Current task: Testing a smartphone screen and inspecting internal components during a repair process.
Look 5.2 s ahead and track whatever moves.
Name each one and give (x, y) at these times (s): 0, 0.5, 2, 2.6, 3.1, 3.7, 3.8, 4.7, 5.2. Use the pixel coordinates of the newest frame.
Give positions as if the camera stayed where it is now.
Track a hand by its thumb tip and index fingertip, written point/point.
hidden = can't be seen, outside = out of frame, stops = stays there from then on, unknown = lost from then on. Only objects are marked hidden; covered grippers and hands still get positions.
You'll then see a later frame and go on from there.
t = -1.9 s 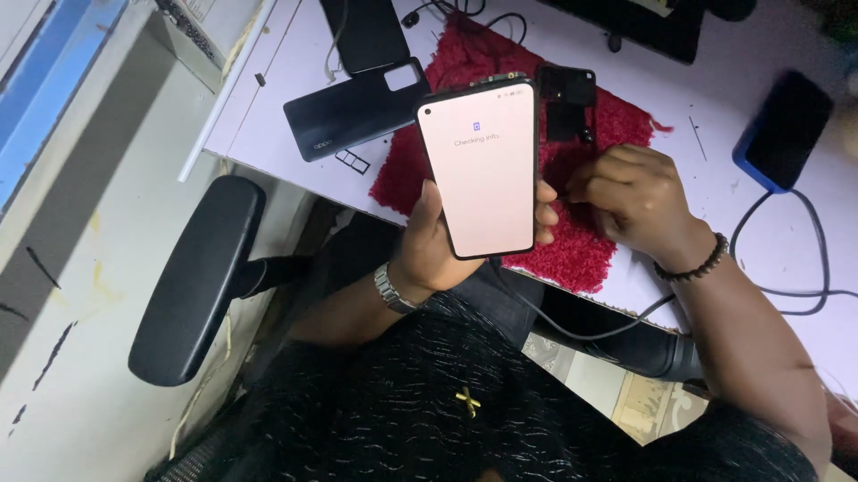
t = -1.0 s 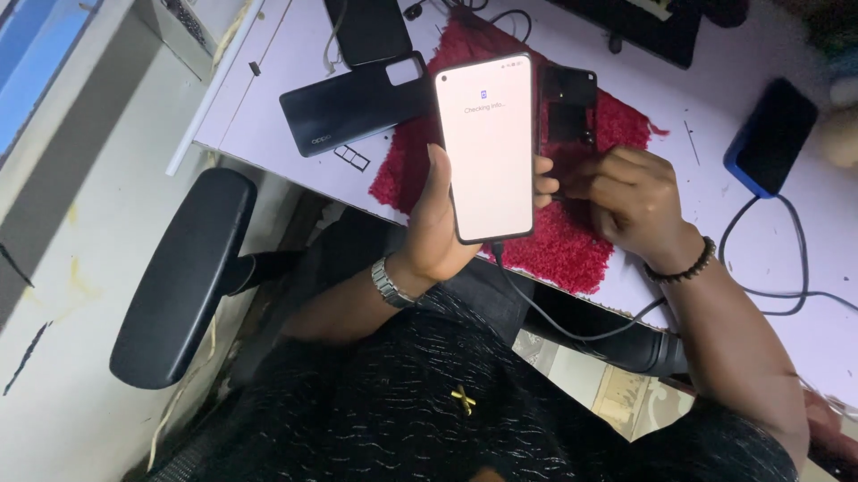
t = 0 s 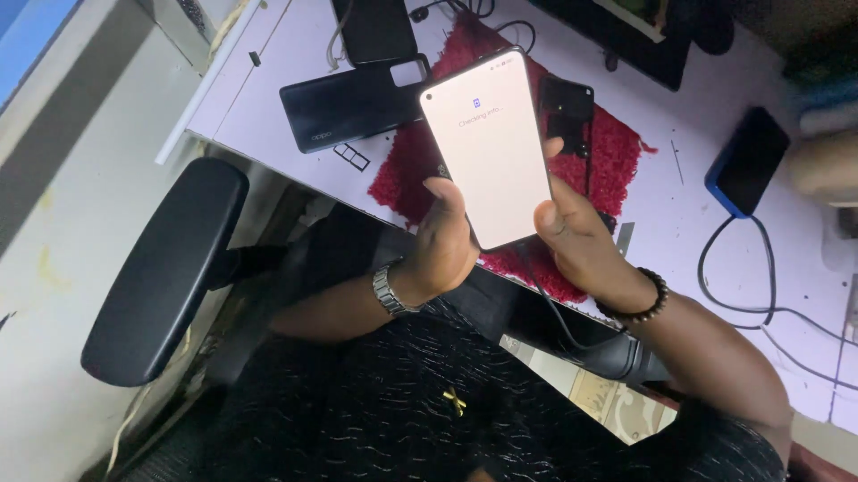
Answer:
smartphone with exposed internals: (491, 147) (545, 109) (531, 124) (529, 123) (529, 124) (531, 126) (530, 126) (559, 141) (536, 141)
left hand: (469, 168)/(524, 117) (453, 155)/(475, 115) (482, 184)/(484, 139) (479, 184)/(481, 142) (478, 185)/(481, 142) (480, 186)/(481, 143) (480, 187)/(481, 143) (540, 244)/(511, 136) (531, 226)/(502, 128)
right hand: (536, 197)/(488, 181) (572, 153)/(548, 145) (617, 172)/(527, 125) (614, 182)/(532, 125) (614, 186)/(528, 130) (604, 191)/(521, 143) (605, 191)/(520, 146) (587, 243)/(550, 166) (558, 246)/(538, 164)

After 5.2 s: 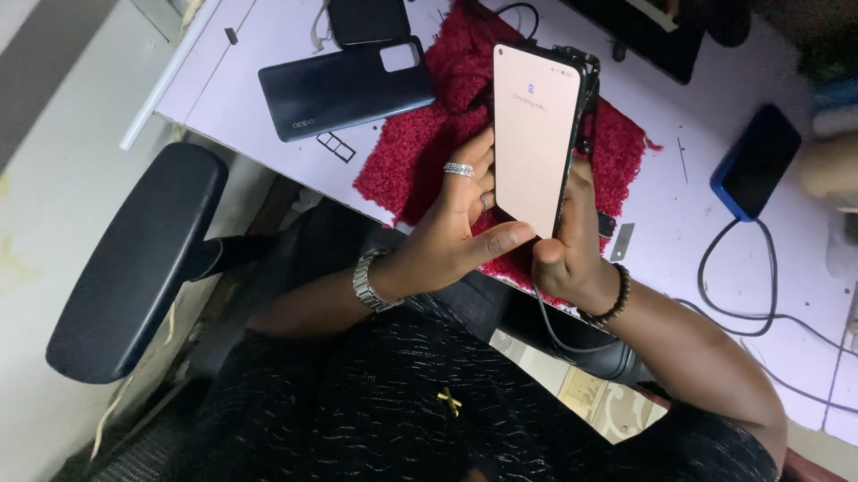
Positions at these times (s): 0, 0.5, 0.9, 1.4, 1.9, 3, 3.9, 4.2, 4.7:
smartphone with exposed internals: (535, 138) (530, 142) (525, 143) (532, 134) (536, 131) (486, 142) (543, 122) (476, 166) (469, 164)
left hand: (526, 232)/(499, 122) (531, 241)/(498, 127) (533, 241)/(497, 127) (520, 225)/(491, 125) (514, 223)/(488, 127) (505, 244)/(486, 122) (468, 208)/(485, 137) (464, 210)/(498, 145) (415, 181)/(501, 119)
right hand: (555, 254)/(536, 162) (551, 260)/(535, 161) (551, 263)/(519, 163) (569, 229)/(539, 156) (570, 214)/(531, 188) (498, 261)/(500, 166) (594, 198)/(519, 155) (476, 253)/(506, 168) (469, 260)/(508, 174)

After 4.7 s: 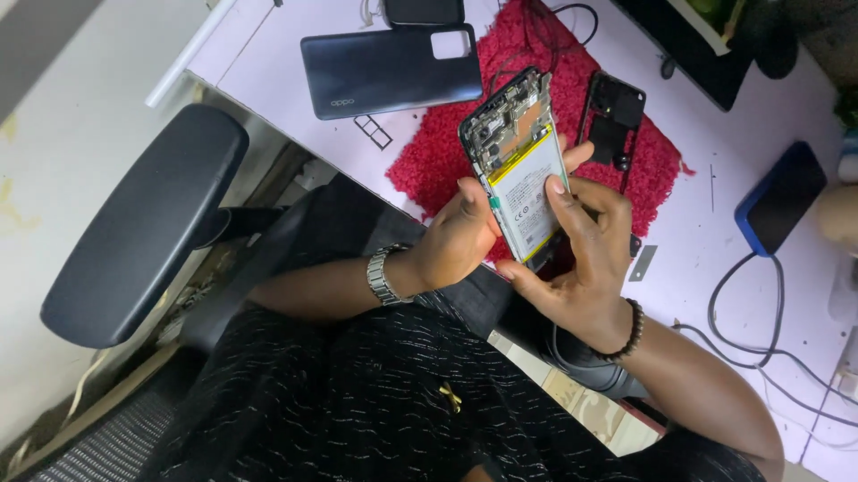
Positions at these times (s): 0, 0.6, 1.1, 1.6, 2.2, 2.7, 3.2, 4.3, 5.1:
smartphone with exposed internals: (519, 170) (529, 175) (609, 129) (613, 123) (611, 128) (570, 149) (517, 156) (516, 157) (525, 163)
left hand: (471, 184)/(556, 126) (523, 217)/(563, 142) (534, 208)/(557, 128) (533, 206)/(555, 131) (529, 207)/(552, 136) (524, 217)/(561, 141) (469, 159)/(564, 139) (465, 166)/(524, 131) (481, 167)/(541, 137)
right hand: (501, 267)/(557, 186) (534, 259)/(559, 185) (648, 208)/(576, 155) (665, 190)/(572, 152) (661, 192)/(572, 149) (579, 259)/(563, 175) (549, 259)/(550, 196) (537, 238)/(582, 176) (534, 235)/(576, 165)

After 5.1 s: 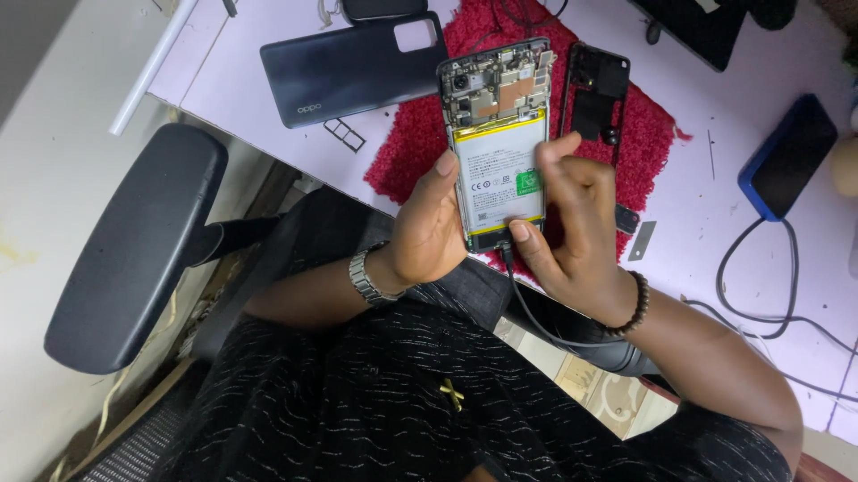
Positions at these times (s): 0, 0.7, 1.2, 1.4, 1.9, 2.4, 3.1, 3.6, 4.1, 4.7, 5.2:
smartphone with exposed internals: (499, 150) (561, 144) (584, 106) (584, 111) (573, 109) (571, 110) (572, 102) (577, 127) (582, 119) (604, 97) (645, 38)
left hand: (453, 159)/(515, 120) (471, 226)/(535, 117) (423, 180)/(515, 112) (477, 207)/(521, 113) (580, 275)/(593, 207) (574, 275)/(591, 202) (588, 290)/(611, 214) (581, 193)/(562, 41) (570, 300)/(592, 167) (618, 271)/(653, 112) (570, 207)/(565, 29)
right hand: (516, 223)/(551, 147) (530, 254)/(569, 154) (676, 173)/(516, 162) (688, 177)/(523, 163) (696, 165)/(562, 105) (695, 164)/(558, 111) (702, 166)/(549, 117) (643, 172)/(548, 126) (646, 169)/(556, 125) (665, 145)/(581, 85) (703, 92)/(606, 28)

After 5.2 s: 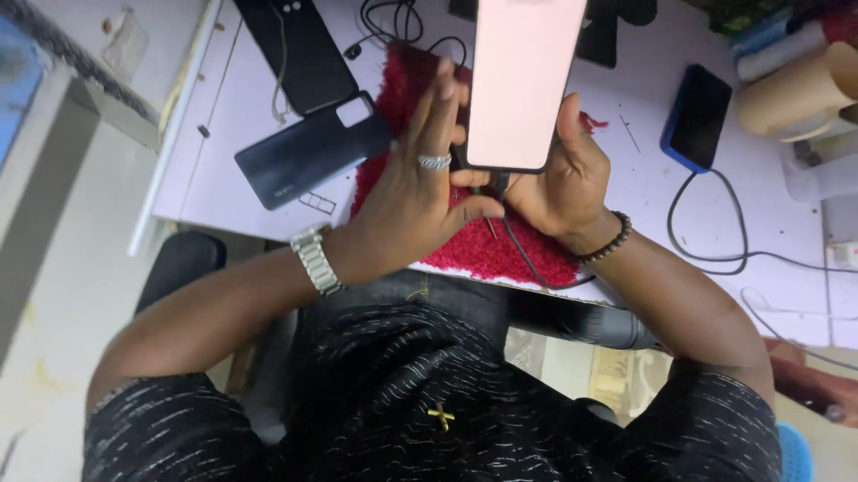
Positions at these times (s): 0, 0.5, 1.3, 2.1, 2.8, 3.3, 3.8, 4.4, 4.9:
smartphone with exposed internals: (520, 74) (500, 106) (492, 125) (487, 122) (498, 123) (422, 216) (434, 197) (456, 225) (451, 217)
left hand: (510, 210)/(451, 90) (483, 243)/(456, 162) (483, 242)/(454, 160) (479, 242)/(457, 158) (474, 260)/(427, 136) (460, 268)/(440, 139) (474, 266)/(443, 140) (476, 283)/(453, 148) (474, 281)/(447, 139)
right hand: (574, 100)/(491, 73) (541, 136)/(490, 99) (517, 188)/(481, 132) (507, 191)/(476, 131) (506, 202)/(458, 155) (457, 275)/(510, 189) (493, 256)/(510, 162) (482, 202)/(463, 190) (487, 241)/(470, 218)

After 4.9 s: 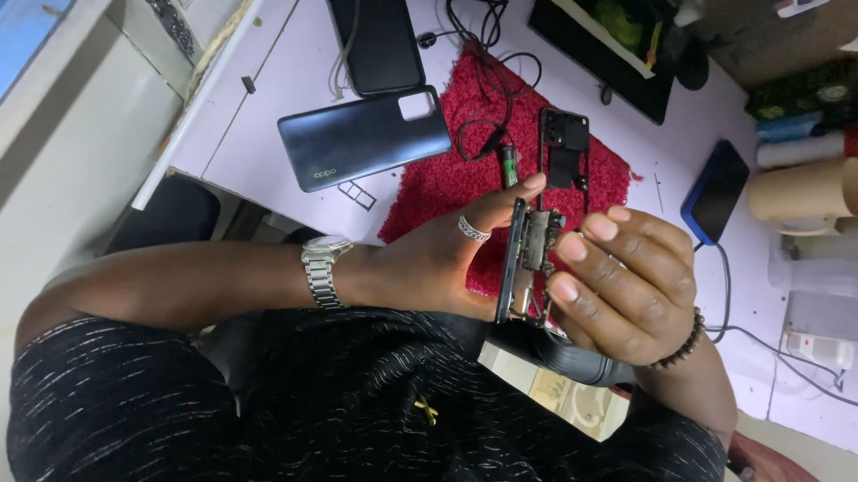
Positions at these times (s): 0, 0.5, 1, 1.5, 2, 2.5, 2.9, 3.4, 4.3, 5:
smartphone with exposed internals: (523, 261) (523, 263) (527, 266) (522, 268) (518, 270) (514, 266) (524, 263) (528, 266) (518, 188) (528, 171)
left hand: (514, 323)/(536, 179) (516, 317)/(537, 181) (514, 322)/(535, 187) (514, 319)/(535, 185) (519, 321)/(535, 186) (515, 318)/(532, 191) (520, 319)/(534, 190) (518, 315)/(535, 192) (524, 283)/(494, 149) (514, 244)/(484, 132)
right hand: (565, 301)/(560, 278) (579, 314)/(579, 287) (578, 318)/(579, 290) (571, 305)/(570, 289) (568, 300)/(567, 288) (570, 303)/(568, 286) (582, 310)/(580, 290) (582, 344)/(585, 293) (520, 271)/(538, 217) (556, 199)/(545, 219)

